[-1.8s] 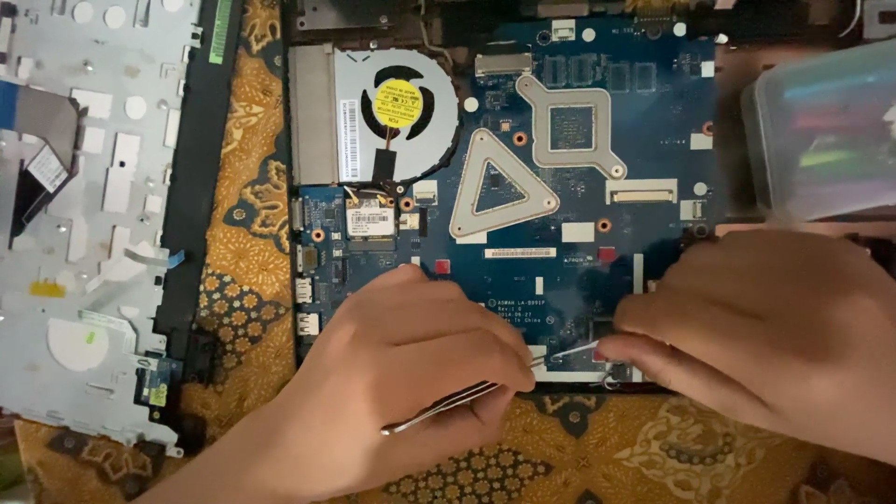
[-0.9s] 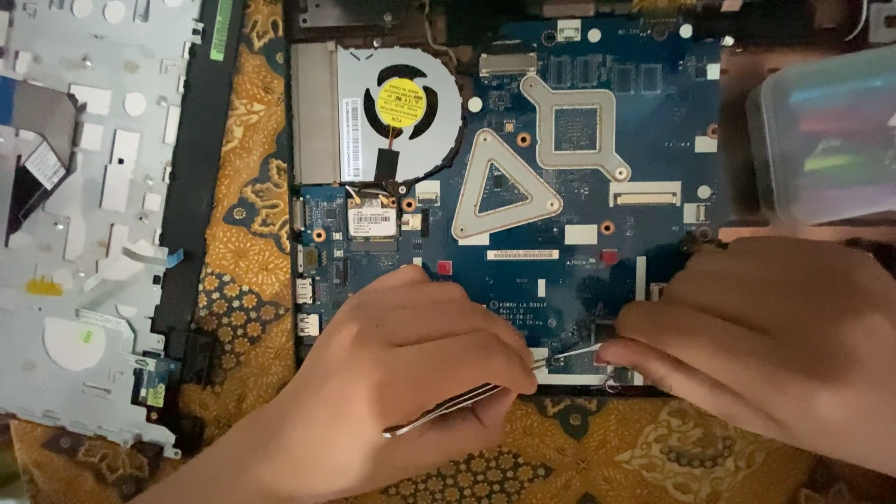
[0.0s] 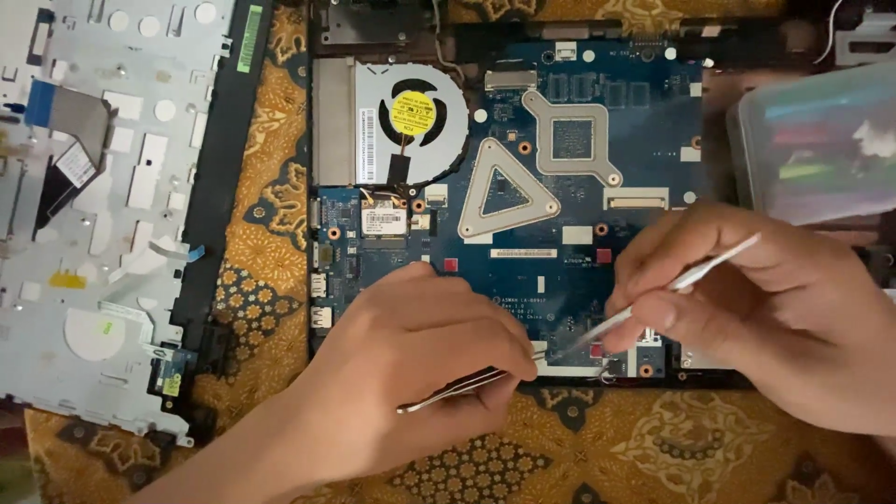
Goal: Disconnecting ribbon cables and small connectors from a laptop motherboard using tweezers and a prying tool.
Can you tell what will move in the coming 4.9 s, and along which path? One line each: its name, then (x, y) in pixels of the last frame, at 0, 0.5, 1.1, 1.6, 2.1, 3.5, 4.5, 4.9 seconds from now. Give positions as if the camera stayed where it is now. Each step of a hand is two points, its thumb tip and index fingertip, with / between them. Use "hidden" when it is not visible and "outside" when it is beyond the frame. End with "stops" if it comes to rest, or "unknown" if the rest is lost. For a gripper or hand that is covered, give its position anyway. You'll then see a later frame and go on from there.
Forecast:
thin metal prying tool: (662, 293) (652, 280) (648, 280) (648, 282) (652, 286) (673, 327) stops
right hand: (660, 304)/(629, 285) (651, 291)/(616, 271) (656, 294)/(617, 265) (647, 292)/(609, 273) (652, 296)/(613, 274) (664, 336)/(618, 309) stops

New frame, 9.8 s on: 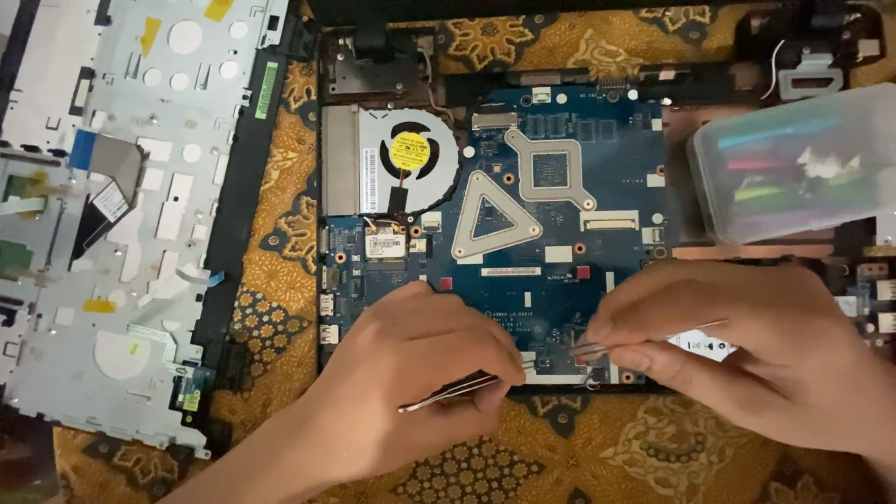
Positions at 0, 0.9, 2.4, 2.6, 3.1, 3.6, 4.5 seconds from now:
thin metal prying tool: (641, 337) (644, 338) (638, 313) (635, 322) (633, 309) (632, 314) (639, 324)
right hand: (638, 350)/(600, 327) (635, 348)/(606, 328) (640, 328)/(603, 299) (631, 332)/(599, 311) (634, 323)/(599, 299) (629, 324)/(600, 305) (626, 353)/(597, 318)

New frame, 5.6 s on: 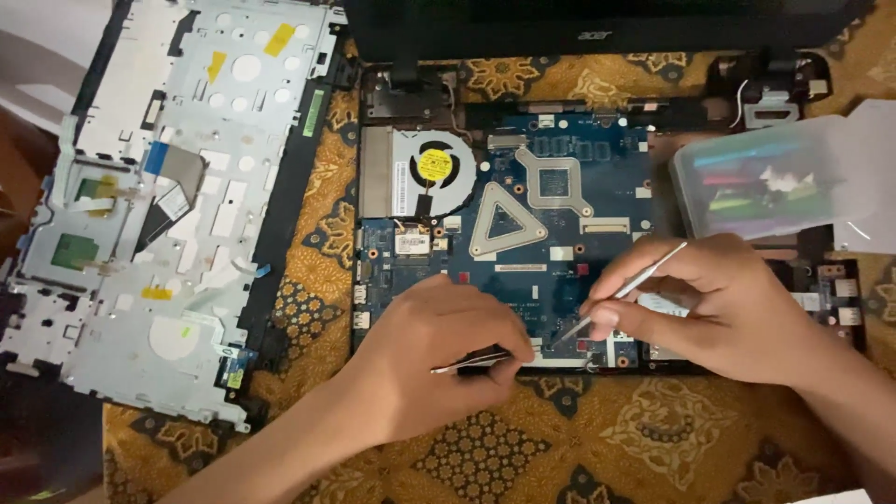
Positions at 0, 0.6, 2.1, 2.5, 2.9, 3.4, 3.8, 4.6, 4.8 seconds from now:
metal tweezers: (483, 360) (463, 338) (402, 257) (392, 265) (430, 284) (436, 300) (443, 288) (442, 303) (445, 304)
thin metal prying tool: (622, 293) (666, 250) hidden (864, 108) (796, 131) hidden hidden (802, 208) (761, 216)
translucent plastic box: (760, 181) (760, 181) (760, 181) (787, 176) (750, 182) outside outside outside outside
left hand: (517, 358)/(532, 361) (509, 342)/(524, 328) (475, 233)/(488, 232) (446, 224)/(472, 240) (444, 228)/(474, 233) (460, 238)/(480, 246) (464, 255)/(489, 252) stops
right hand: (602, 318)/(587, 299) (648, 263)/(643, 262) outside (735, 175)/(862, 173) (692, 239)/(824, 137) (853, 161)/outside (854, 126)/outside (735, 296)/(851, 239) (706, 302)/(808, 253)

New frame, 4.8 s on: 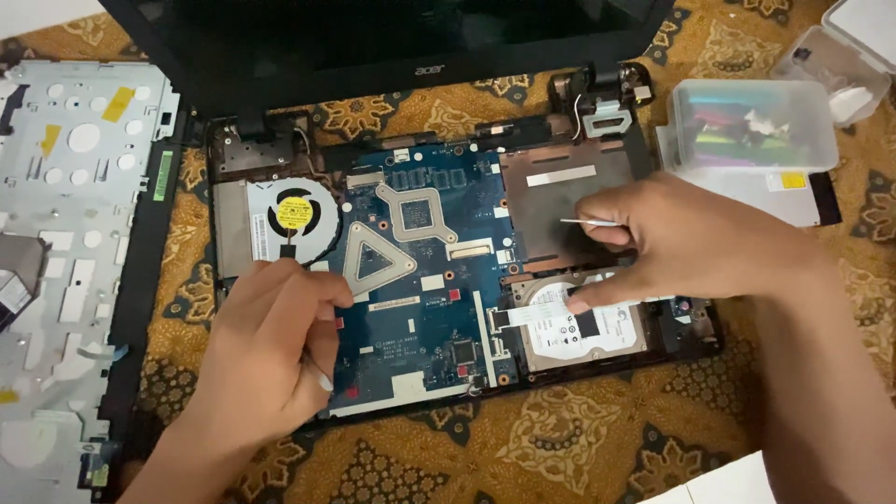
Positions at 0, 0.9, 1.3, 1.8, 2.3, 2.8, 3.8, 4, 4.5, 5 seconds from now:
right hand: (573, 309)/(642, 253) (583, 308)/(641, 260) (575, 288)/(642, 250) (580, 293)/(638, 250) (589, 296)/(627, 263) (575, 294)/(625, 261) (585, 292)/(626, 265) (581, 289)/(630, 262) (581, 290)/(640, 258) (572, 295)/(631, 261)

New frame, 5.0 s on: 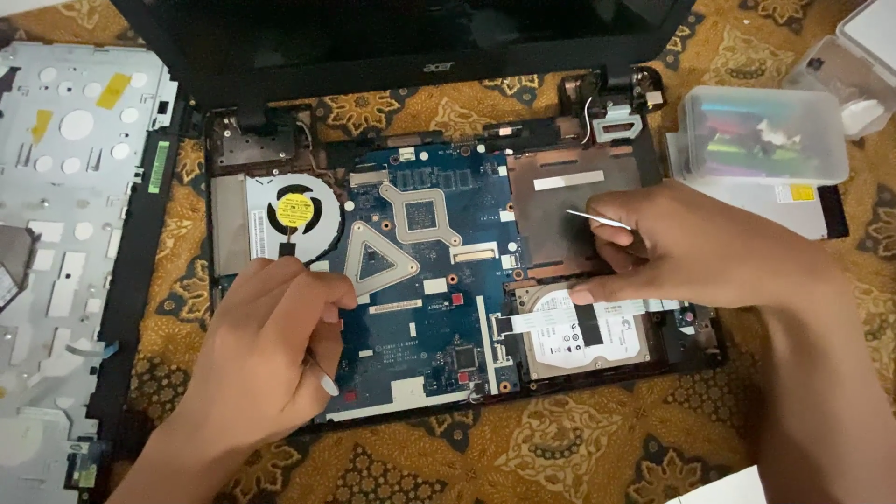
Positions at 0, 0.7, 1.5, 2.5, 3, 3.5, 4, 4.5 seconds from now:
thin metal prying tool: (608, 221) (609, 217) (617, 214) (665, 197) (656, 198) (631, 203) (624, 215) (622, 212)
right hand: (577, 300)/(639, 269) (575, 306)/(638, 268) (586, 300)/(638, 268) (637, 285)/(683, 252) (630, 283)/(669, 262) (600, 288)/(665, 248) (599, 302)/(655, 255) (591, 302)/(646, 255)

